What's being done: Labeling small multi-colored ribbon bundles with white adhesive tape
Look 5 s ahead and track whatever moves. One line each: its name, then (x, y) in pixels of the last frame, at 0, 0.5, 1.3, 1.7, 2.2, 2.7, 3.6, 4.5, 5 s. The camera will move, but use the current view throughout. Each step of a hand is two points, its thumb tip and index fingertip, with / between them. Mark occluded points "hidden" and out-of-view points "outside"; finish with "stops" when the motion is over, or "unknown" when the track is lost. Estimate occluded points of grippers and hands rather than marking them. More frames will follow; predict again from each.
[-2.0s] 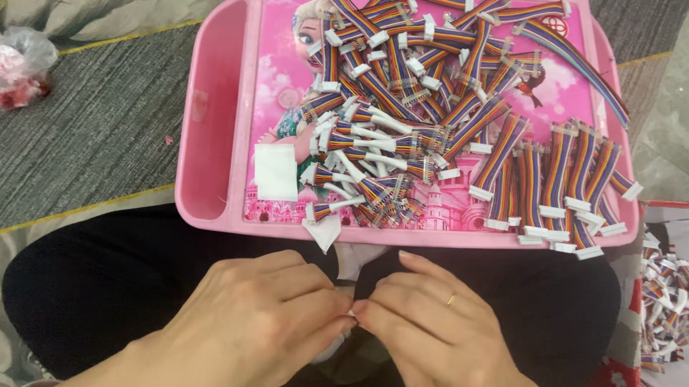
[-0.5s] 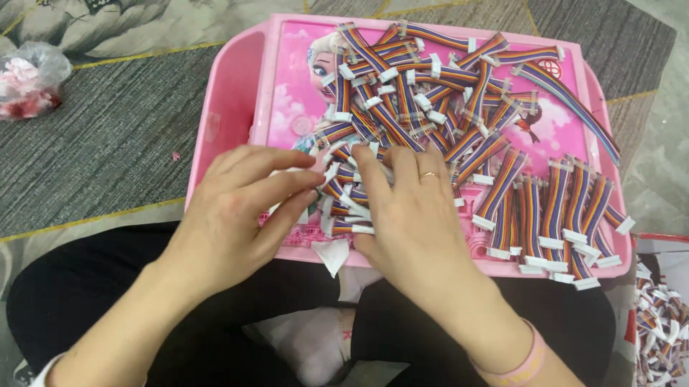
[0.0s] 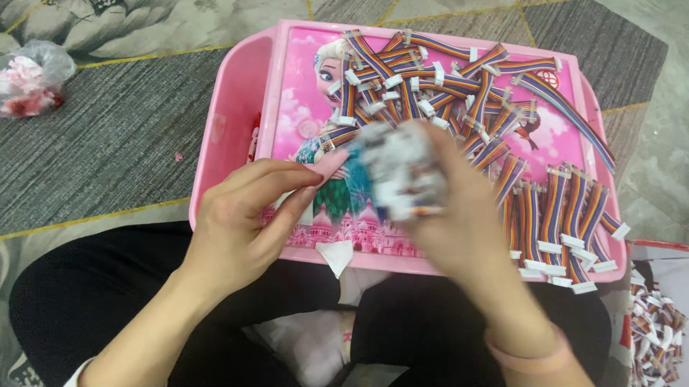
bunch of taped ribbon cables: (401, 172) (493, 173) (652, 271) (659, 328) (643, 333) stops
single taped ribbon cable: hidden hidden (456, 238) (466, 249) (599, 347) hidden hidden hidden hidden
pile of untaped ribbon cables: (479, 129) (479, 129) (479, 129) (479, 129) (479, 129) (479, 129) (398, 158) (470, 161) (514, 163)
left hand: (305, 197)/(315, 182) (419, 227)/(413, 171) (414, 218)/(418, 187) (430, 254)/(422, 244) (531, 376)/(524, 355) (538, 301)/(551, 278) (448, 292)/(463, 242) unknown
right hand: (389, 212)/(408, 126) (490, 192)/(485, 141) (648, 275)/(623, 237) (626, 353)/outside (614, 350)/(595, 337) (611, 235)/(652, 191) (631, 184)/(607, 174) (482, 179)/(476, 171) (499, 181)/(488, 171)

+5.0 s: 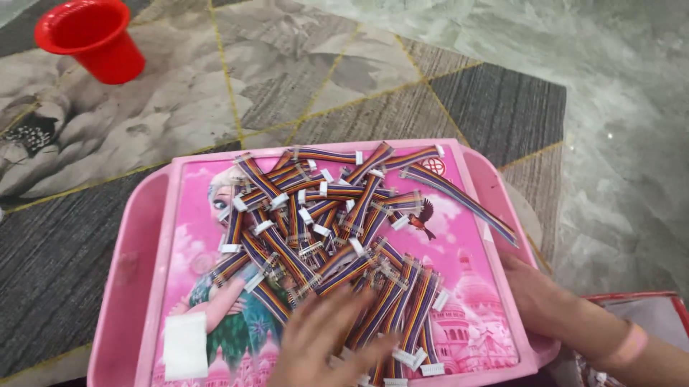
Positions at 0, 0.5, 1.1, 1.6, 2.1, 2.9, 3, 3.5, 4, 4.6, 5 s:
pile of untaped ribbon cables: (339, 253) (339, 242) (338, 255) (275, 254) (244, 276) stops
short rainbow ribbon cable with white connector: hidden hidden hidden (409, 307) outside outside outside outside (191, 335) stops
white adhesive tape sheet: (185, 345) (185, 345) (185, 345) (185, 345) (185, 345) (185, 345) (185, 345) (185, 345) (185, 345) (78, 342) (69, 346)
left hand: (386, 366)/(394, 331) (327, 185)/(322, 157) (372, 149)/(369, 143) (239, 256)/(243, 241) outside outside outside outside (70, 340)/(72, 328) (87, 313)/(79, 309) (77, 328)/(76, 315)
right hand: (412, 233)/(401, 226) (445, 235)/(429, 225) (471, 255)/(440, 236) (417, 298)/(391, 291) outside outside outside outside (191, 365)/(197, 338) (190, 360)/(197, 337) (192, 358)/(198, 337)

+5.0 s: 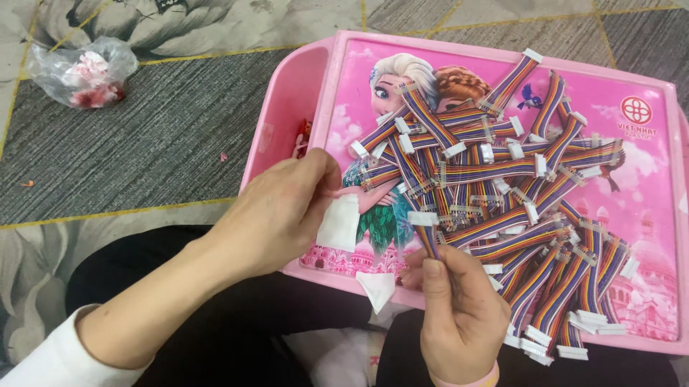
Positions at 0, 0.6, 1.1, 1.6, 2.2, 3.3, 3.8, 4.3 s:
short rainbow ribbon cable with white connector: (430, 244) (400, 318) (450, 345) (462, 343) (432, 363) (447, 346) (468, 347) (448, 339)
white adhesive tape sheet: (339, 223) outside (354, 339) (397, 306) (381, 304) (378, 301) (365, 337) (358, 322)
left hand: (322, 204)/(324, 191) (336, 343)/(367, 293) (343, 347)/(349, 348) (371, 360)/(374, 327) (360, 348)/(365, 351) (331, 315)/(330, 283) (340, 331)/(337, 322) (371, 348)/(355, 331)
right hand: (429, 270)/(434, 250) (373, 334)/(365, 323) (403, 350)/(394, 305) (408, 343)/(404, 343) (386, 346)/(389, 346) (391, 341)/(382, 331) (419, 338)/(398, 293) (401, 340)/(391, 316)

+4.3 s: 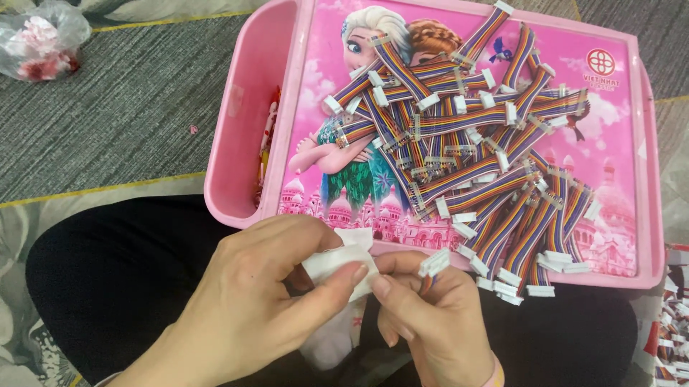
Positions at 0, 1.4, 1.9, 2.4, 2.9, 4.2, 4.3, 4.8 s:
short rainbow ribbon cable with white connector: (427, 281) (429, 302) (431, 294) (410, 260) (422, 251) (402, 272) (400, 271) (404, 262)
white adhesive tape sheet: (341, 269) (363, 269) (360, 273) (349, 265) (357, 255) (359, 236) stops
white tape square: hidden hidden hidden (338, 236) (269, 162) (285, 112) stops
left hand: (352, 280)/(337, 267) (350, 289)/(348, 275) (347, 284)/(344, 274) (322, 233)/(323, 232) (232, 153)/(232, 158) (360, 268)/(362, 257) (358, 263)/(360, 257) (356, 268)/(359, 252)
right hand: (383, 285)/(374, 264) (378, 295)/(373, 276) (377, 294)/(373, 275) (378, 283)/(380, 270) (392, 278)/(392, 267) (373, 284)/(380, 262) (370, 283)/(373, 258) (374, 278)/(377, 264)

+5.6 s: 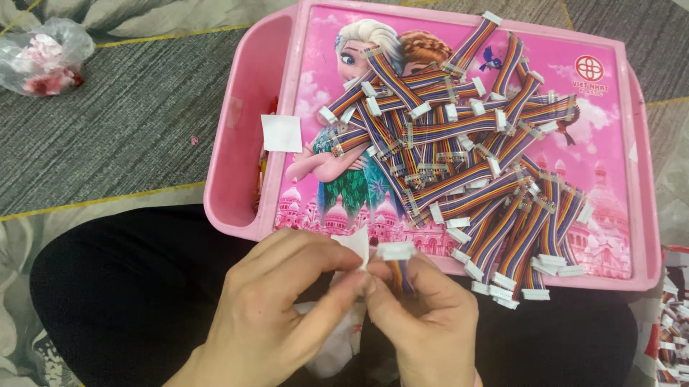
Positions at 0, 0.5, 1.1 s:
white adhesive tape sheet: (353, 249) (351, 274) (337, 279)
white tape square: hidden (351, 240) (306, 243)
left hand: (352, 285)/(350, 266) (330, 250)/(342, 255) (284, 223)/(285, 218)

